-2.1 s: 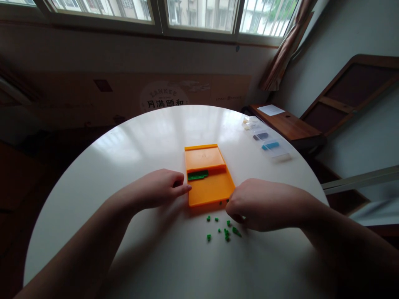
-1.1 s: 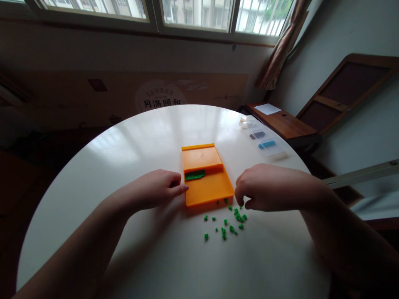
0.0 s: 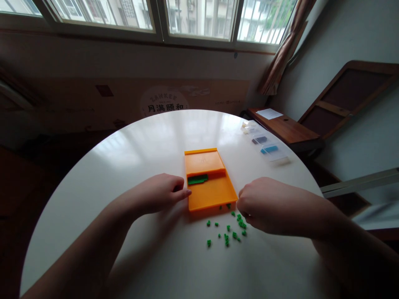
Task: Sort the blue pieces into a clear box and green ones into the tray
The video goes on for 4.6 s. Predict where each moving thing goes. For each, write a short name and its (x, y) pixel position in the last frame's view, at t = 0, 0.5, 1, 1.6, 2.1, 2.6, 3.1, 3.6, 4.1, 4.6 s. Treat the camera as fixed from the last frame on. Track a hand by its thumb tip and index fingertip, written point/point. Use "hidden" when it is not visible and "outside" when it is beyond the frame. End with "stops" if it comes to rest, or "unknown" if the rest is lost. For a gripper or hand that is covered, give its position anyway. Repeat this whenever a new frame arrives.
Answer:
small green piece: (241, 212) (251, 193) hidden hidden hidden hidden hidden (248, 199) stops
small green piece: (241, 223) (241, 223) (241, 223) (241, 223) (241, 223) (237, 215) (215, 186) (215, 190) (215, 191) (216, 185)
right hand: (252, 213)/(255, 222) (258, 192)/(258, 199) (254, 198)/(251, 199) (250, 205)/(242, 210) (248, 218)/(244, 224) (243, 212)/(243, 220) (220, 186)/(217, 190) (225, 186)/(218, 189) (219, 189)/(216, 193) (219, 186)/(214, 186)

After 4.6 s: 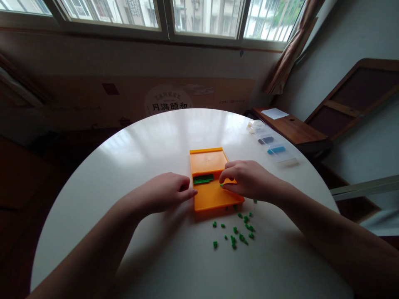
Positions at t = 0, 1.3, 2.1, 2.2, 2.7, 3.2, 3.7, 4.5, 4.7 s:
small green piece: (222, 184) (215, 181) stops
left hand: (199, 192)/(184, 200) (199, 192)/(184, 200) (198, 193)/(183, 200) (198, 192)/(183, 201) (199, 193)/(183, 200) (200, 192)/(184, 199) (199, 191)/(185, 199) (196, 178)/(175, 189) (196, 173)/(175, 188)
right hand: (226, 186)/(220, 185) (219, 181)/(217, 183) (217, 180)/(216, 182) (217, 180)/(216, 182) (223, 176)/(220, 178) (259, 212)/(254, 220) (255, 212)/(247, 219) (261, 220)/(258, 229) (260, 220)/(254, 229)

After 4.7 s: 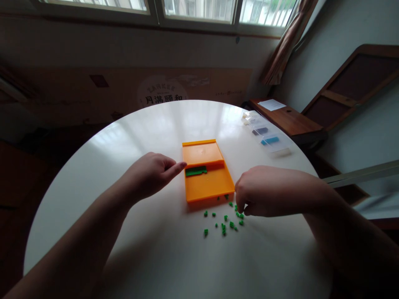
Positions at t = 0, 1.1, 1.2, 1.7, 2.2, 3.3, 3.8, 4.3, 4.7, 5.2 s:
small green piece: hidden hidden hidden hidden (230, 214) (206, 176) (201, 172) (201, 173) (204, 172) (205, 173)
left hand: (186, 166)/(165, 181) (187, 172)/(166, 183) (186, 172)/(165, 183) (187, 173)/(166, 183) (186, 173)/(166, 182) (189, 181)/(174, 191) stops
right hand: (249, 209)/(243, 217) (238, 201)/(242, 212) (237, 202)/(241, 213) (233, 207)/(238, 213) (241, 212)/(241, 221) (209, 178)/(207, 179) (205, 172)/(205, 175) (204, 173)/(205, 176) (208, 170)/(208, 173) (209, 172)/(209, 175)

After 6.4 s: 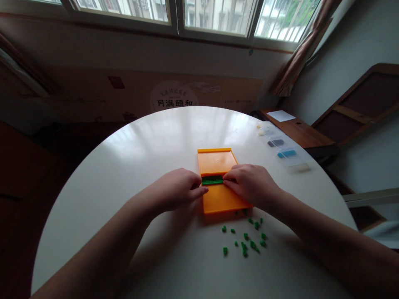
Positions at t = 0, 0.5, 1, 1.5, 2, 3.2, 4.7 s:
small green piece: (224, 229) (224, 229) (224, 229) (224, 229) (233, 190) (217, 238) (217, 238)
right hand: (226, 181)/(226, 184) (231, 178)/(229, 179) (244, 224)/(252, 233) (232, 226)/(238, 232) (239, 191)/(239, 194) (228, 234)/(234, 238) (267, 229)/(246, 222)

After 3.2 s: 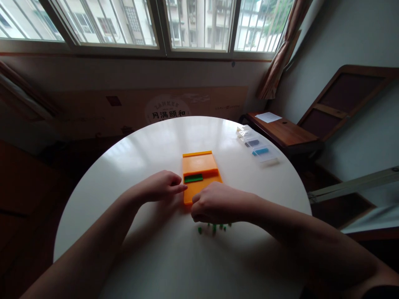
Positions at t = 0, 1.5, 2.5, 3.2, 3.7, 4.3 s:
small green piece: (219, 202) (219, 202) (228, 200) (229, 198) (232, 186) (205, 180)
right hand: (199, 217)/(205, 221) (234, 214)/(218, 209) (234, 201)/(229, 202) (235, 197)/(233, 199) (237, 186)/(236, 188) (208, 180)/(207, 181)

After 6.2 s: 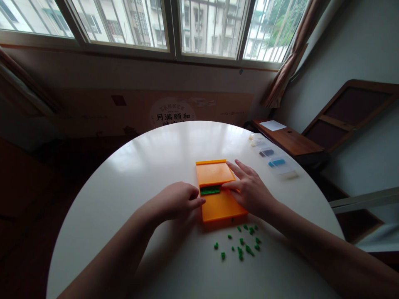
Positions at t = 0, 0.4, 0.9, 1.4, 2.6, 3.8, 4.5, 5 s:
small green piece: (260, 211) (260, 211) (258, 207) (252, 199) (250, 191) (220, 188) stops
right hand: (229, 189)/(222, 189) (255, 186)/(252, 188) (264, 206)/(260, 211) (256, 198)/(255, 204) (253, 192)/(251, 195) (234, 189)/(221, 189) stops

